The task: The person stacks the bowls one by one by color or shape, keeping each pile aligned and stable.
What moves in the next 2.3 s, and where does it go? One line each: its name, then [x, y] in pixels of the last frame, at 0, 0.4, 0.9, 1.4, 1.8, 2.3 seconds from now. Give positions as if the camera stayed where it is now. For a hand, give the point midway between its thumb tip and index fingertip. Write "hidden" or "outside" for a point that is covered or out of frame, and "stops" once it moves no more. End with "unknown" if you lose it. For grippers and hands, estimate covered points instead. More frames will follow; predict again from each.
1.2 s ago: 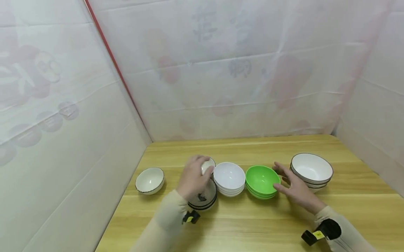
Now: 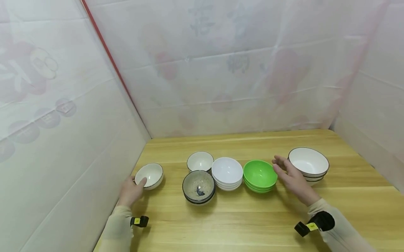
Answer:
white bowl with scalloped patterned rim: [150, 176] [149, 176] [149, 176] [150, 176] [152, 170] [167, 162]
left hand: [140, 181] [142, 183] [139, 185] [140, 184] [141, 175] [155, 163]

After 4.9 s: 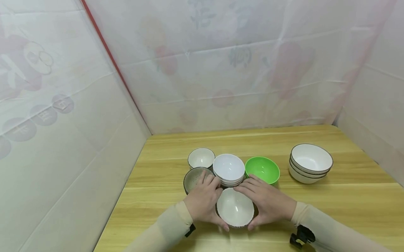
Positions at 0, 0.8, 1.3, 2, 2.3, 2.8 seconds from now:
left hand: [228, 212] [219, 203] [211, 190] [195, 171] [189, 160] [187, 157]
right hand: [245, 211] [242, 210] [241, 211] [242, 209] [244, 205] [250, 196]

